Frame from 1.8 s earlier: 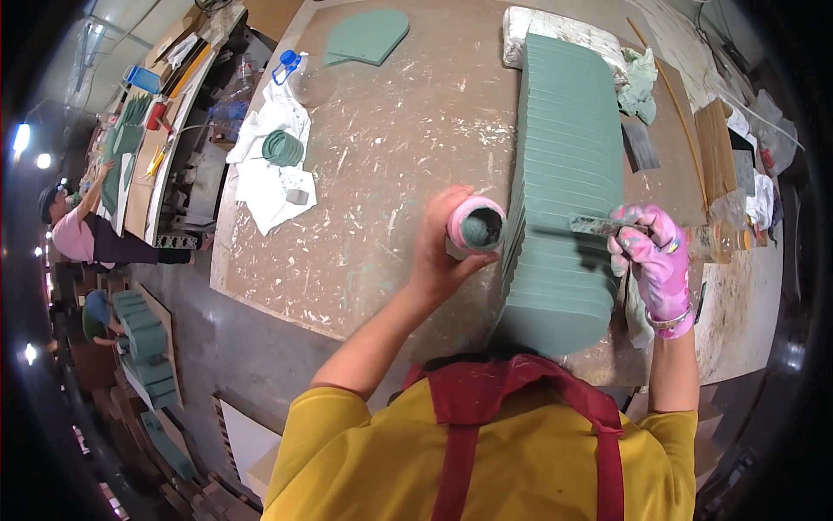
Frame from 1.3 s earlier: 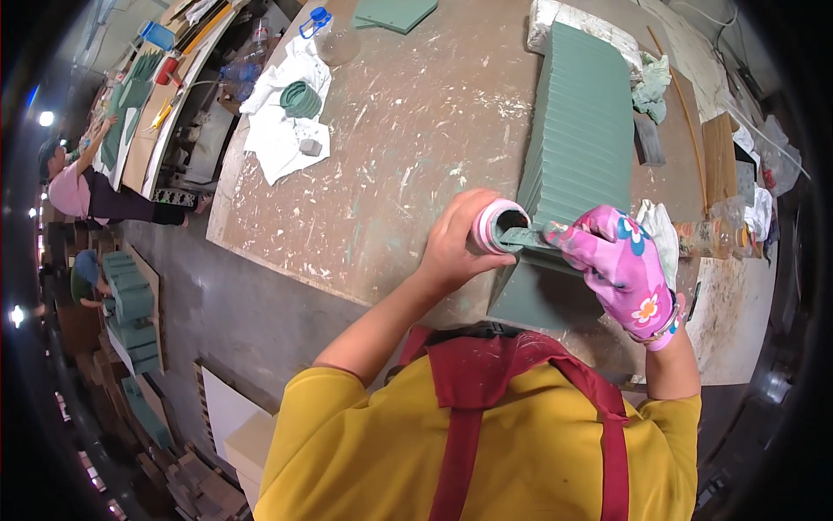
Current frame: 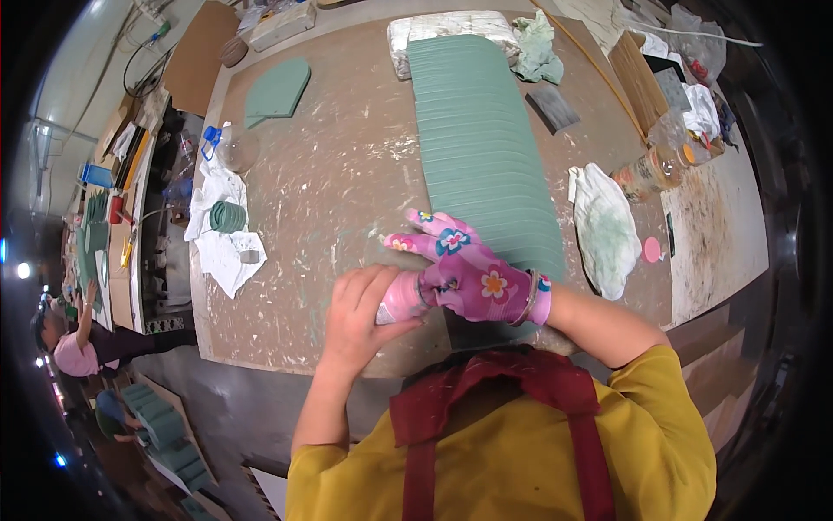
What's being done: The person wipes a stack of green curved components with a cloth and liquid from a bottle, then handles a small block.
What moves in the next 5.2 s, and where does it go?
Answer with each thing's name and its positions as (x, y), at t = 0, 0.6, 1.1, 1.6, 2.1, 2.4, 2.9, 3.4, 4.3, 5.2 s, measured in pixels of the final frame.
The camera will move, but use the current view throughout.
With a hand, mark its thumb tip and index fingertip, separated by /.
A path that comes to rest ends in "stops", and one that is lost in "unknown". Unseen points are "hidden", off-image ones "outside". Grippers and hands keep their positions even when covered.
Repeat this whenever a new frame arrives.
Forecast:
small pink jar of green putty: (404, 297) (385, 257) (412, 258) (390, 228) (399, 199) (359, 160) stops
narrow metal scraper blade: hidden (433, 243) (435, 232) (436, 220) (447, 198) (478, 101) (451, 85) (431, 88) (437, 89) (438, 95)
left hand: (415, 321)/(394, 271) (405, 281)/(370, 231) (422, 282)/(408, 231) (405, 255)/(378, 203) (411, 226)/(383, 174) (378, 171)/(349, 147) (367, 169)/(340, 151) stops
right hand: (429, 296)/(430, 290) (470, 226)/(461, 235) (452, 267)/(452, 261) (476, 208)/(470, 220) (477, 198)/(465, 206) (502, 107)/(487, 117) (468, 72)/(463, 74) (447, 75)/(439, 74) (453, 77)/(445, 75) (451, 82)/(442, 80)

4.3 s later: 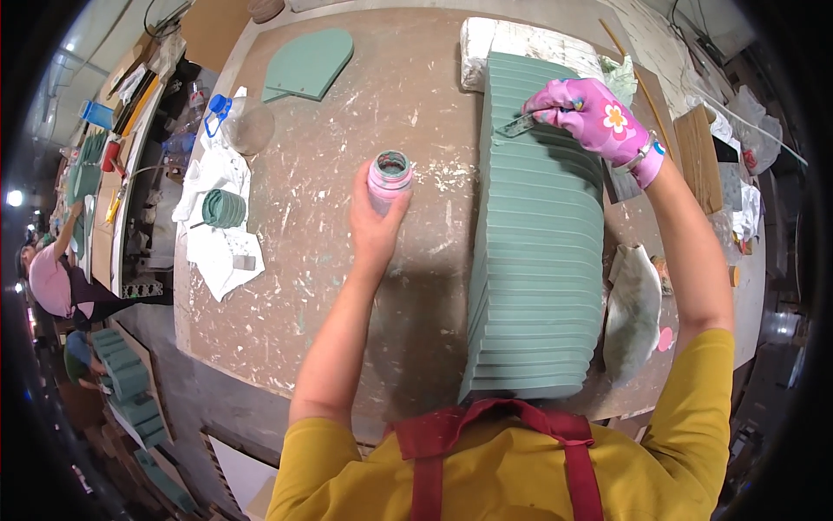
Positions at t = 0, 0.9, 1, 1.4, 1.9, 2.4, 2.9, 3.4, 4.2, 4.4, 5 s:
small pink jar of green putty: (388, 180) (389, 179) (386, 182) (387, 180) (386, 137) stops
narrow metal scraper blade: (518, 126) (519, 135) (515, 121) (538, 132) (601, 96) (560, 77) (556, 74) (568, 73) (577, 67) (591, 80) (576, 93)
left hand: (405, 193)/(374, 163) (406, 193)/(377, 160) (404, 194)/(377, 163) (405, 192)/(374, 162) (399, 148)/(372, 122) (404, 139)/(376, 119) stops
right hand: (543, 119)/(531, 111) (540, 126)/(528, 117) (544, 117)/(533, 108) (563, 125)/(551, 116) (623, 101)/(614, 98) (580, 71)/(573, 66) (577, 64)/(569, 63) (582, 66)/(580, 67) (595, 65)/(589, 64) (613, 77)/(607, 77) (599, 84)/(592, 84)

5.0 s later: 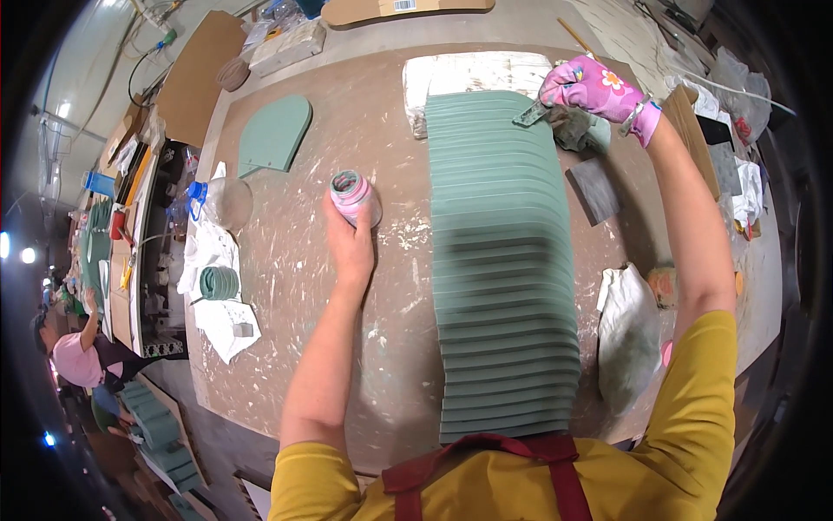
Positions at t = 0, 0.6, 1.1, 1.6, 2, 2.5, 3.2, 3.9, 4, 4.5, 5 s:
small pink jar of green putty: (353, 197) (355, 196) (353, 197) (357, 196) (355, 196) (355, 197) (360, 182) (490, 470) (515, 474) (538, 452) (508, 445)
narrow metal scraper blade: (531, 116) (522, 108) (510, 111) (519, 98) (511, 106) (517, 77) (641, 313) (575, 471) (563, 490) (642, 410) (541, 238)
left hand: (363, 201)/(337, 184) (369, 200)/(339, 183) (367, 202)/(339, 184) (369, 201)/(340, 183) (367, 201)/(339, 183) (370, 200)/(343, 183) (376, 189)/(342, 173) (492, 487)/(488, 448) (515, 490)/(518, 457) (543, 469)/(537, 433) (515, 466)/(502, 419)
right hand: (552, 100)/(547, 101) (534, 94)/(535, 94) (528, 96)/(523, 94) (538, 84)/(535, 84) (534, 91)/(527, 94) (542, 70)/(538, 72) (663, 324)/(655, 314) (609, 467)/(601, 453) (599, 483)/(591, 470) (667, 404)/(656, 400) (565, 225)/(563, 211)

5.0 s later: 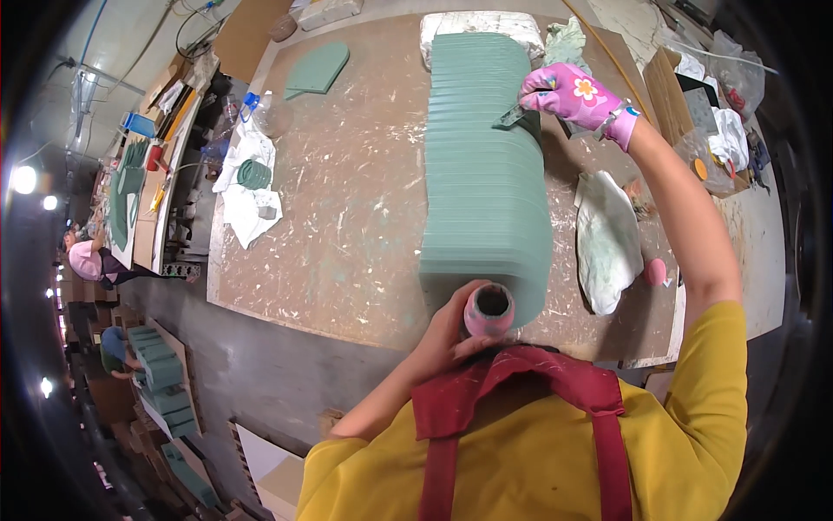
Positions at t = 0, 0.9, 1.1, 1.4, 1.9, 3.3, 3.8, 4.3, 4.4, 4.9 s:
small pink jar of green putty: (488, 313) (492, 318) (490, 317) (490, 318) (492, 318) (562, 343) (582, 320) (679, 332) (681, 331) (683, 321)
round pink jar lid: (655, 271) (655, 271) (655, 271) (655, 271) (655, 271) (655, 271) (655, 271) (655, 271) (655, 271) (672, 295)
narrow metal scraper blade: (510, 117) (495, 107) (499, 106) (488, 92) (455, 90) (674, 385) (691, 359) (724, 319) (736, 320) (757, 324)
left hand: (495, 340)/(483, 282) (493, 347)/(487, 288) (492, 346)/(488, 287) (491, 347)/(487, 286) (492, 351)/(489, 286) (555, 370)/(577, 322) (581, 344)/(588, 294) (669, 360)/(686, 311) (671, 350)/(687, 307) (644, 280)/(657, 262)
right hand: (526, 104)/(527, 101) (512, 97)/(514, 95) (518, 94)/(517, 93) (509, 83)/(514, 83) (476, 80)/(479, 79) (648, 314)/(646, 315) (680, 315)/(665, 294) (649, 349)/(672, 311) (656, 344)/(683, 310) (668, 332)/(701, 308)

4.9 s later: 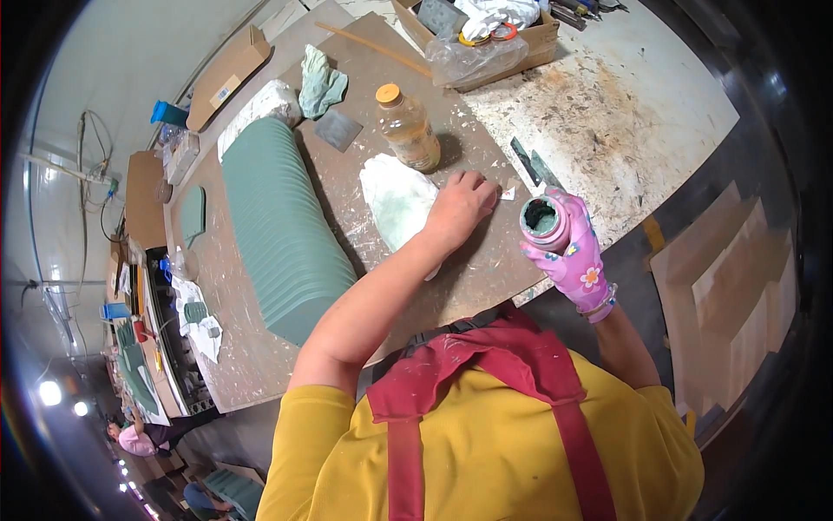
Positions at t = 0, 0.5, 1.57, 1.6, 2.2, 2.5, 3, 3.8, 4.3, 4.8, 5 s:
small pink jar of green putty: (544, 223) (533, 237) (339, 158) (333, 145) (396, 85) (386, 84) stops
round pink jar lid: (502, 210) (521, 230) (309, 160) (305, 145) (394, 69) (378, 72) stops
narrow metal scraper blade: (543, 171) (543, 171) (491, 128) (489, 129) (421, 97) stops
white cloth with green stains: (397, 202) (397, 202) (397, 202) (397, 202) (397, 202) (397, 202) (375, 223) (264, 255) (254, 302) (249, 275) (256, 256)
left hand: (494, 210)/(496, 184) (527, 251)/(521, 198) (354, 173)/(335, 147) (338, 149)/(320, 127) (407, 80)/(388, 57) (273, 134)/(260, 113) (301, 330)/(263, 311) (332, 312)/(286, 284) (330, 312)/(300, 279) (325, 307)/(292, 275) (326, 305)/(283, 276)
right hand: (527, 248)/(552, 196) (517, 255)/(530, 206) (500, 196)/(501, 151) (504, 177)/(503, 142) (466, 113)/(467, 100) (448, 237)/(438, 206) (367, 207)/(362, 185) (269, 241)/(268, 223) (255, 285)/(247, 276) (277, 284)/(266, 279) (262, 244)/(262, 233)

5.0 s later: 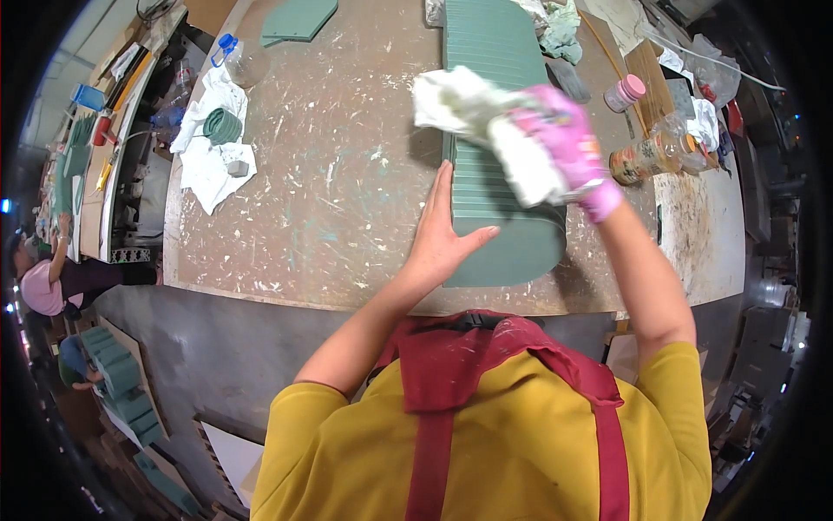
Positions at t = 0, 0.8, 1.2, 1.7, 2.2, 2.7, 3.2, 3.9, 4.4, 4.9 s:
white cloth with green stains: (492, 124) (534, 128) (505, 128) (462, 133) (531, 114) (491, 111) (524, 103) (495, 103) (554, 103) (493, 85)
left hand: (487, 229)/(445, 162) (487, 228)/(447, 153) (493, 230)/(447, 156) (499, 229)/(464, 156) (497, 210)/(447, 141) (492, 206)/(449, 144) (485, 183)/(438, 130) (488, 176)/(450, 123) (486, 166)/(444, 113) (475, 160)/(442, 110)
right hand: (515, 121)/(510, 107) (543, 156)/(542, 137) (515, 154)/(510, 138) (479, 173)/(478, 159) (547, 134)/(546, 119) (502, 139)/(494, 122) (541, 117)/(536, 99) (511, 132)/(506, 110) (578, 107)/(573, 95) (538, 78)/(530, 65)

